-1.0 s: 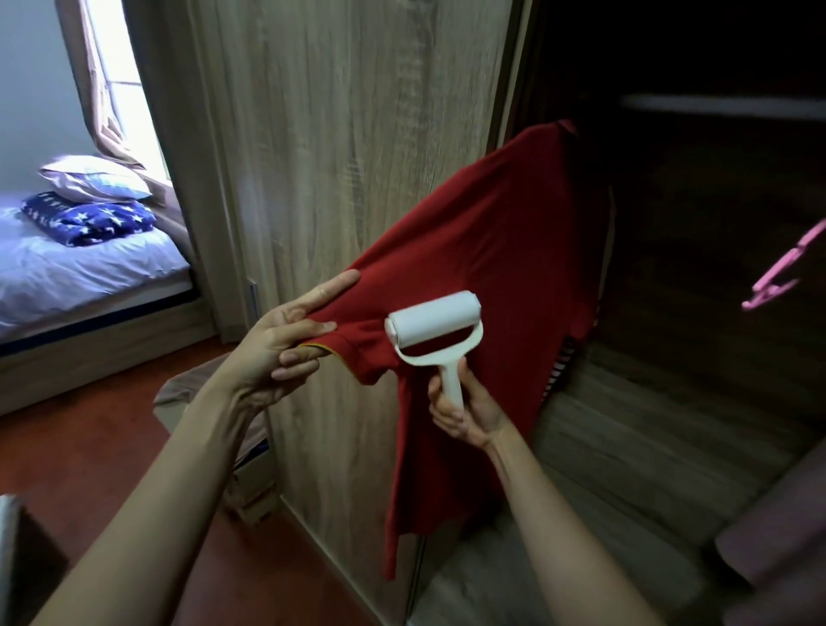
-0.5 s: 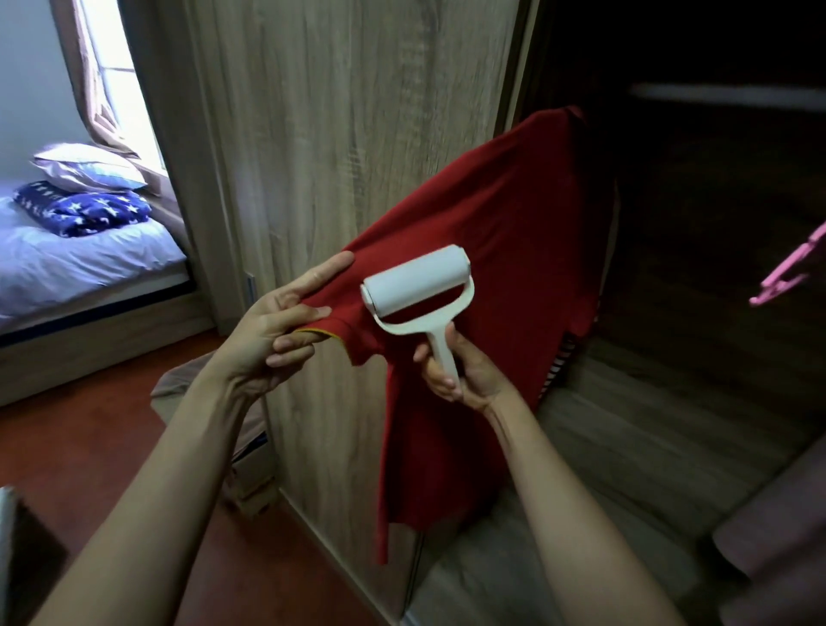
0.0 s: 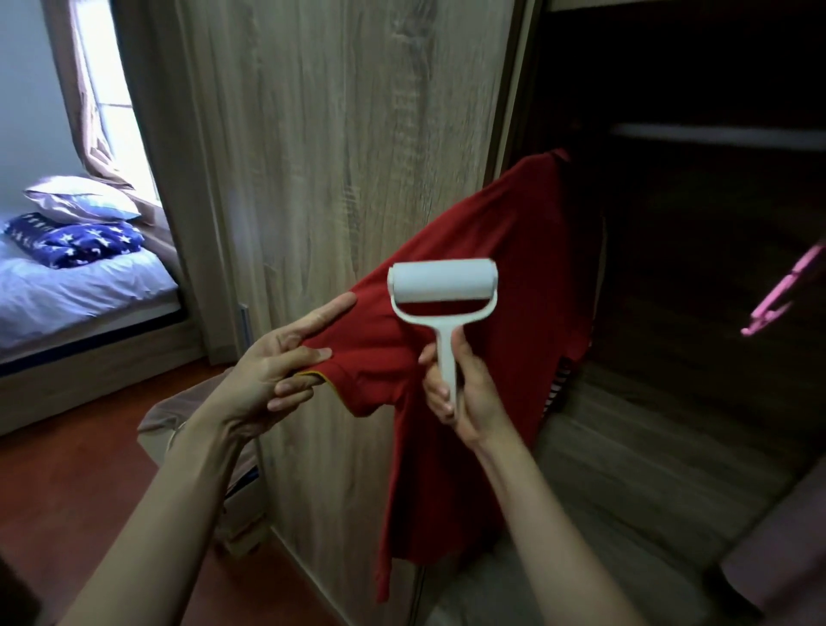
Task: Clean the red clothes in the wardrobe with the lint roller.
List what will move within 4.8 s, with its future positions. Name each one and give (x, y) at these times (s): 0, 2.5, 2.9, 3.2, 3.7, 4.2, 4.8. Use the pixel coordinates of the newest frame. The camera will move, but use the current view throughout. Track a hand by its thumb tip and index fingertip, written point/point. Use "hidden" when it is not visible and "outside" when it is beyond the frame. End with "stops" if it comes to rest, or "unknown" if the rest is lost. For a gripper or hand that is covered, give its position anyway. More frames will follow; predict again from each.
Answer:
white lint roller: (443, 303) hidden hidden (447, 432) (540, 455) (616, 508) outside
red polo shirt: (497, 323) hidden hidden hidden (500, 344) (523, 354) (501, 405)

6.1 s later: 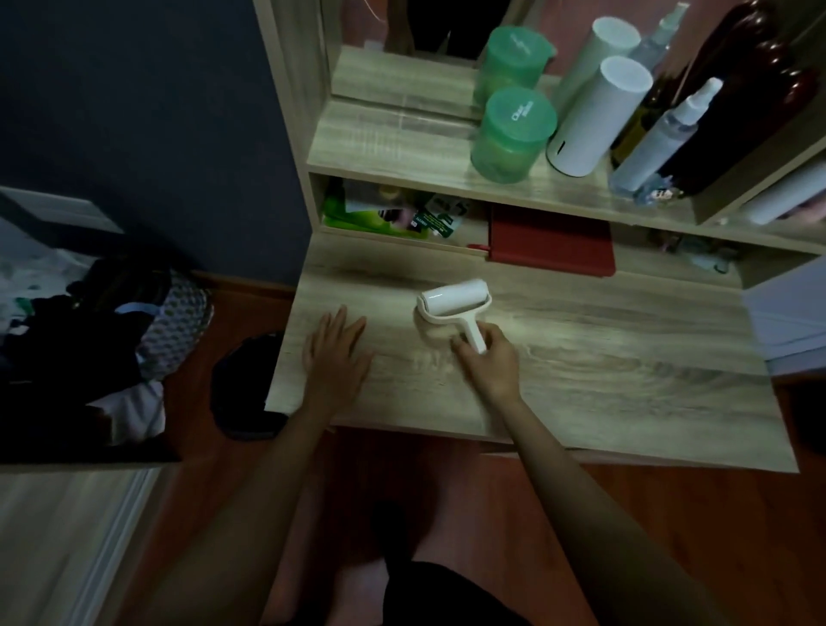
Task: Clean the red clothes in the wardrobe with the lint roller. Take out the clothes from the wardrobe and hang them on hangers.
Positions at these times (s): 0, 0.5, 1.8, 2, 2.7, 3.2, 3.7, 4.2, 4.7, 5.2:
right hand: (455, 341)/(464, 335) (469, 340)/(497, 319) unknown

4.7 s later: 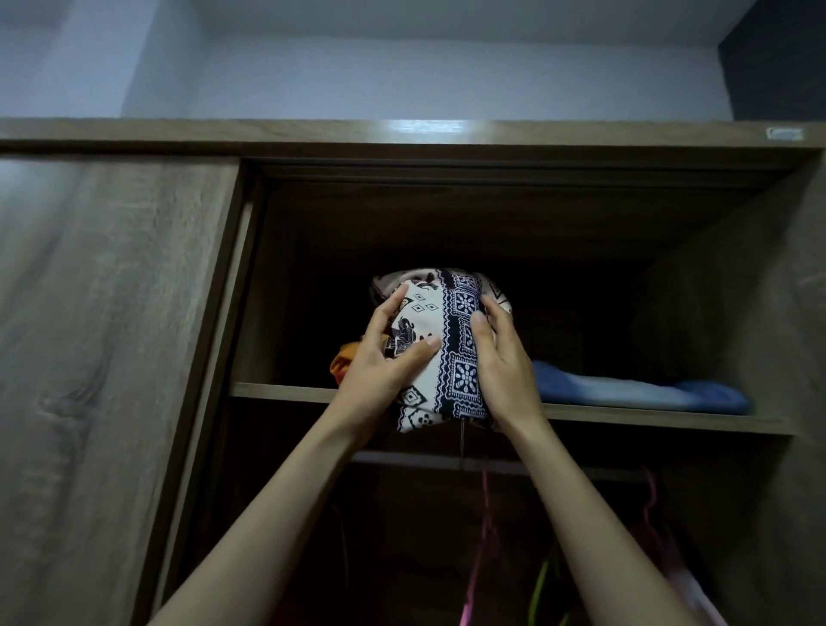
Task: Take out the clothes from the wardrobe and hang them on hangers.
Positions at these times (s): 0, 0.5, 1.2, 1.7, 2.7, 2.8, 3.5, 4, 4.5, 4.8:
black and white patterned garment: (441, 346) (561, 337) (624, 320) (615, 361) stops
orange T-shirt: (346, 361) (346, 361) (346, 361) (346, 361) (409, 357) (407, 358) (409, 352) (408, 340) (407, 338) (415, 346)
left hand: (440, 343)/(415, 287) (556, 332)/(541, 260) (624, 324)/(609, 277) (608, 356)/(614, 316) (390, 369)/(385, 320) (388, 362)/(393, 325) (382, 339)/(388, 332) (386, 346)/(367, 307) (385, 307)/(383, 315) (391, 327)/(394, 333)
right hand: (473, 310)/(478, 290) (604, 320)/(615, 280) (647, 313)/(660, 278) (649, 365)/(656, 329) (440, 353)/(449, 320) (437, 357)/(447, 320) (429, 363)/(440, 329) (438, 344)/(449, 314) (434, 321)/(456, 311) (450, 316)/(461, 324)

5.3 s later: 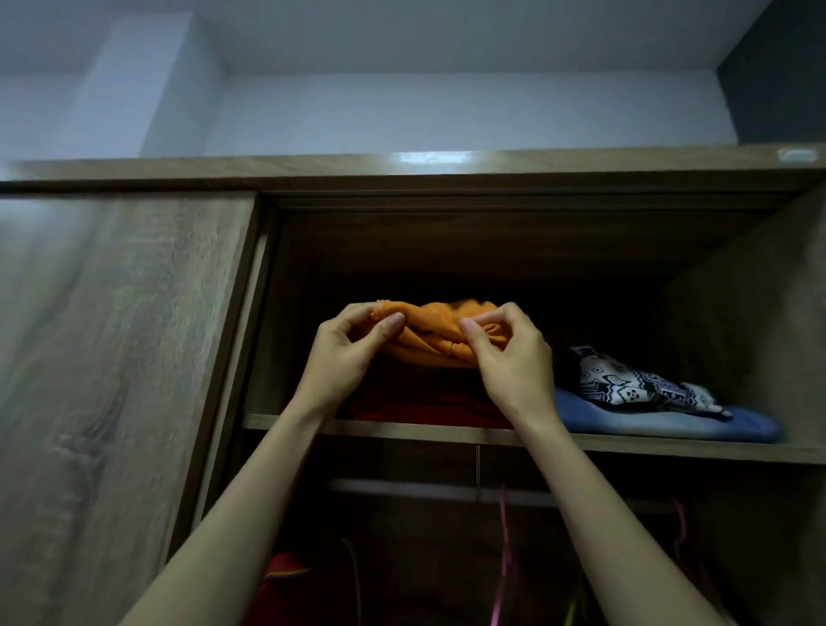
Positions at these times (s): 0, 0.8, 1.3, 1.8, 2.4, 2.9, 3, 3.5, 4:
orange T-shirt: (436, 332) (429, 416) outside outside outside outside outside outside outside
left hand: (396, 323)/(402, 313) (386, 449)/(377, 421) outside outside outside outside outside outside outside
right hand: (466, 321)/(473, 325) (483, 440)/(473, 397) outside outside outside outside outside outside outside

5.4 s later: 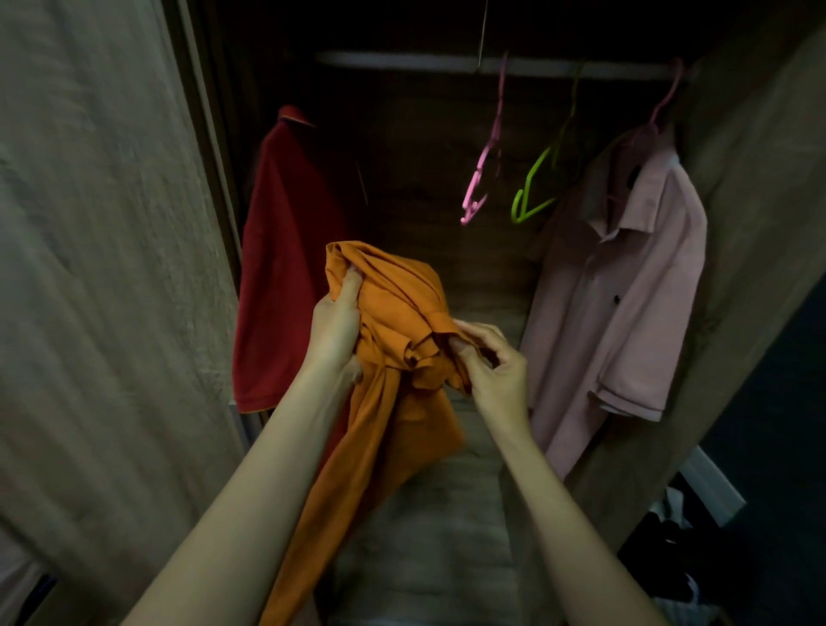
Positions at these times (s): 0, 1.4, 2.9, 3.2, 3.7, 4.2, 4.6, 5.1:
orange T-shirt: (394, 368) (480, 429) (432, 387) (365, 360) (336, 338) (376, 406) (389, 384) (503, 412)
pink plastic hanger: (485, 157) (485, 157) (485, 157) (490, 139) (501, 130) (475, 263) (526, 304) (558, 263)
left hand: (359, 266)/(370, 278) (424, 310)/(422, 330) (386, 257)/(400, 189) (382, 213)/(374, 158) (323, 222)/(337, 168) (351, 255)/(376, 199) (390, 262)/(406, 207) (491, 196)/(515, 163)
right hand: (449, 343)/(448, 324) (476, 278)/(483, 296) (480, 219)/(456, 251) (462, 152)/(491, 132) (479, 154)/(486, 145) (530, 310)/(520, 278) (615, 360)/(592, 323) (678, 327)/(611, 291)

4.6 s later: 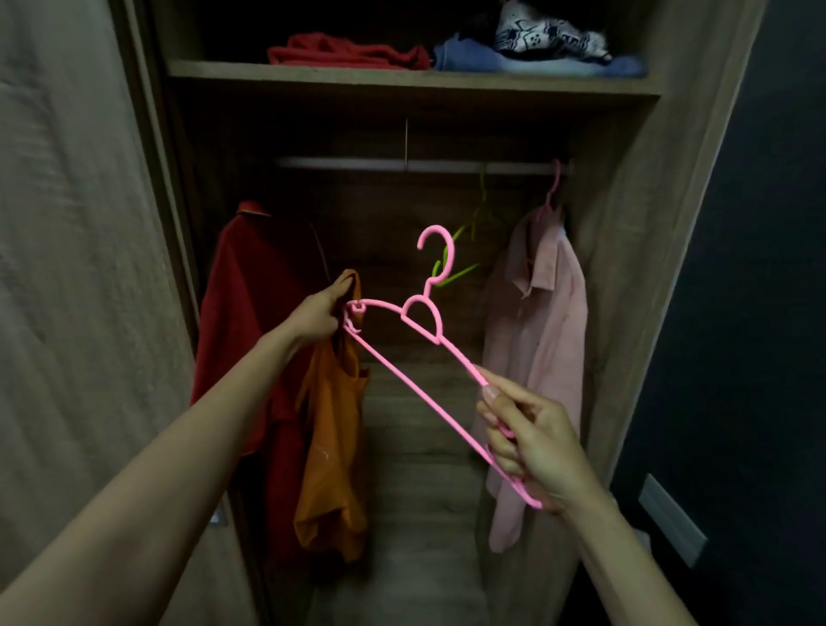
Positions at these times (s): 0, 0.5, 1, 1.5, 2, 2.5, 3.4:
orange T-shirt: (333, 432) (407, 444) (368, 439) (318, 423) (359, 465) (369, 451) (375, 463)
pink plastic hanger: (429, 355) (453, 323) (440, 279) (375, 259) (347, 330) (347, 293) (383, 295)
left hand: (332, 324)/(346, 278) (385, 275)/(405, 250) (374, 244)/(368, 248) (305, 232)/(302, 236) (291, 319)/(280, 313) (289, 284)/(299, 285) (262, 298)/(276, 297)
right hand: (483, 395)/(468, 367) (518, 367)/(486, 341) (489, 352)/(488, 330) (405, 395)/(421, 386) (440, 323)/(446, 328) (456, 317)/(475, 274) (469, 314)/(461, 303)

